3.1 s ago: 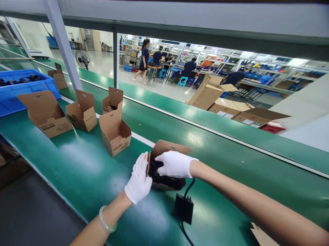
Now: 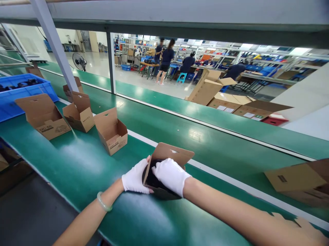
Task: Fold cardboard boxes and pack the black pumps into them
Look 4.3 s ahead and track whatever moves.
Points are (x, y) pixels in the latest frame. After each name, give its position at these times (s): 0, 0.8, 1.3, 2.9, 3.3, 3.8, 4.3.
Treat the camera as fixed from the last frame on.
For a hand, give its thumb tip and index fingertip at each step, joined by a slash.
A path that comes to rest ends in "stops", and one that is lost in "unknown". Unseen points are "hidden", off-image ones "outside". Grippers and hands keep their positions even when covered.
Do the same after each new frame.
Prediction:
brown cardboard box: (166, 171) (170, 172) hidden (119, 97) stops
black pump with cable: (155, 178) (164, 176) hidden (157, 114) stops
brown cardboard box: (298, 229) (298, 229) (298, 229) (200, 235) (175, 226) (181, 233) outside
left hand: (152, 196)/(150, 156) (157, 205)/(150, 161) unknown
right hand: (159, 171)/(159, 174) (175, 191)/(169, 184) (214, 196)/(201, 176) outside (185, 244)/(203, 239) outside outside/(244, 237)

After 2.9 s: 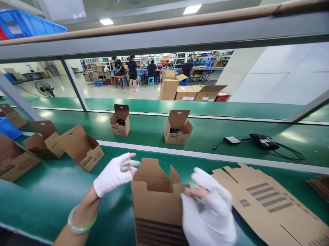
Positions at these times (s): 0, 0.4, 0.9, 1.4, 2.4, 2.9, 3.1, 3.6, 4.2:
brown cardboard box: (158, 205) (148, 209) (157, 214) (169, 219) outside (131, 198) (132, 193) (134, 167) (129, 165)
right hand: (185, 186)/(184, 186) (148, 217)/(158, 206) outside/(160, 225) (197, 198)/(190, 192) outside/(162, 233) (155, 227)/(144, 207) (146, 219)/(133, 209) (133, 182)/(129, 182) (132, 153)/(129, 155)

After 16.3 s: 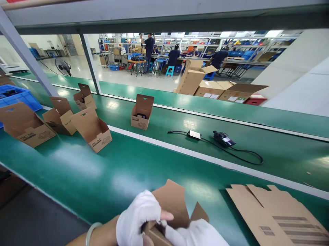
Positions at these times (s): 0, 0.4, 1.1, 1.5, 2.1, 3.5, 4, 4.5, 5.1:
brown cardboard box: (172, 213) (179, 226) (171, 245) (146, 215) (144, 178) (128, 155) stops
black pump with cable: (223, 139) (223, 139) (223, 139) (223, 139) (223, 139) hidden (121, 174) (158, 239) (127, 176)
left hand: (150, 245)/(171, 214) outside/(180, 228) outside/(160, 199) (136, 179)/(140, 158) (133, 179)/(136, 153) (193, 190)/(186, 163) (110, 190)/(140, 150) outside/(163, 214) (131, 199)/(117, 156)

